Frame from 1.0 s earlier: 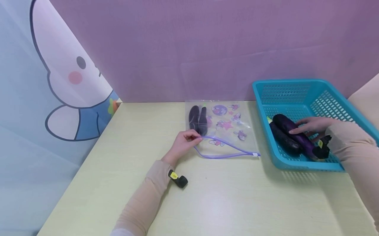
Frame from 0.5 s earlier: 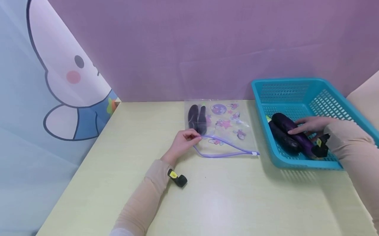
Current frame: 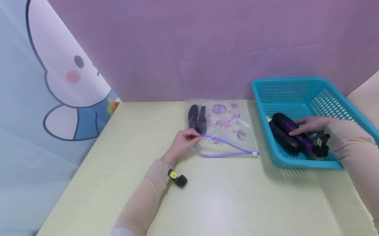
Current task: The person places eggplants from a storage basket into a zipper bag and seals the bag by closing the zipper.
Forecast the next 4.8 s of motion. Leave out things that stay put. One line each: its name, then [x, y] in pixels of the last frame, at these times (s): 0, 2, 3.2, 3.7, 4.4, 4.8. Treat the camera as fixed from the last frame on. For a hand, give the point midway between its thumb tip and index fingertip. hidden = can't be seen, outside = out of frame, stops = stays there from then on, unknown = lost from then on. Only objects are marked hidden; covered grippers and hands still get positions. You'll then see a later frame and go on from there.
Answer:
large purple eggplant: [294, 133] [304, 122] [304, 116] [306, 114] [303, 113] [302, 112]
right hand: [295, 128] [302, 120] [303, 109] [306, 105] [301, 102] [299, 103]

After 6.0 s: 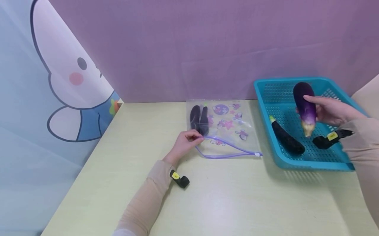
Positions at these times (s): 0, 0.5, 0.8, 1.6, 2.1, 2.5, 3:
large purple eggplant: [306, 107] [296, 106] [291, 108] [276, 113] [268, 115] [267, 113] [255, 115]
right hand: [303, 98] [293, 95] [288, 96] [272, 102] [264, 104] [263, 100] [252, 101]

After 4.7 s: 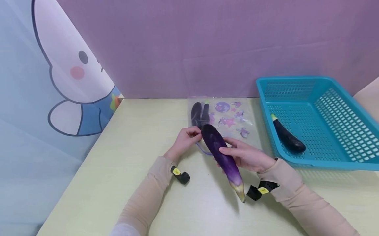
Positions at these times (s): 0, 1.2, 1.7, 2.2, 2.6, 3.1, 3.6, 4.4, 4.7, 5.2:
large purple eggplant: [223, 158] [222, 163] [217, 152] [216, 146] [216, 140] [217, 134] [219, 127] [218, 124] [218, 120] [217, 119]
right hand: [216, 145] [214, 151] [213, 141] [213, 135] [214, 133] [216, 125] [219, 120] [213, 122] [214, 115] [215, 112]

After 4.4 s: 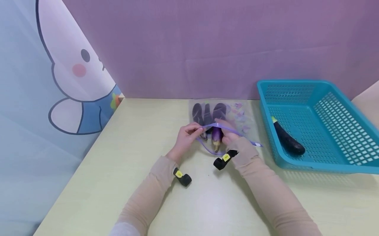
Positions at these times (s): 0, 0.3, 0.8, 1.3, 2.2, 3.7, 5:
large purple eggplant: [219, 125] [219, 122] [217, 120] [216, 119] [215, 116] stops
right hand: [214, 123] [214, 116] [216, 113] unknown

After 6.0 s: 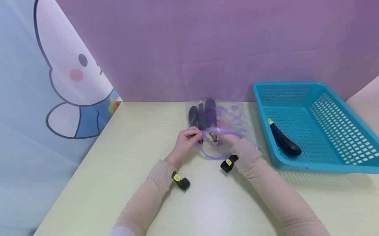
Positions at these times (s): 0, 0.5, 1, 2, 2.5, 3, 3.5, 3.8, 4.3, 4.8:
right hand: [210, 125] [211, 133] [213, 140] [209, 154] [208, 156] [209, 149] [211, 145] [215, 144] [225, 138] [236, 126]

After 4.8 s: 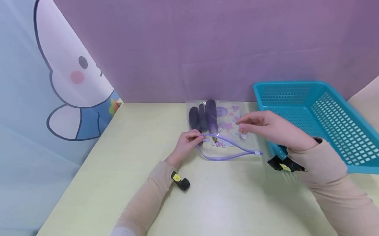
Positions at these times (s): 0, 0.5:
right hand: [236, 126] [249, 117]

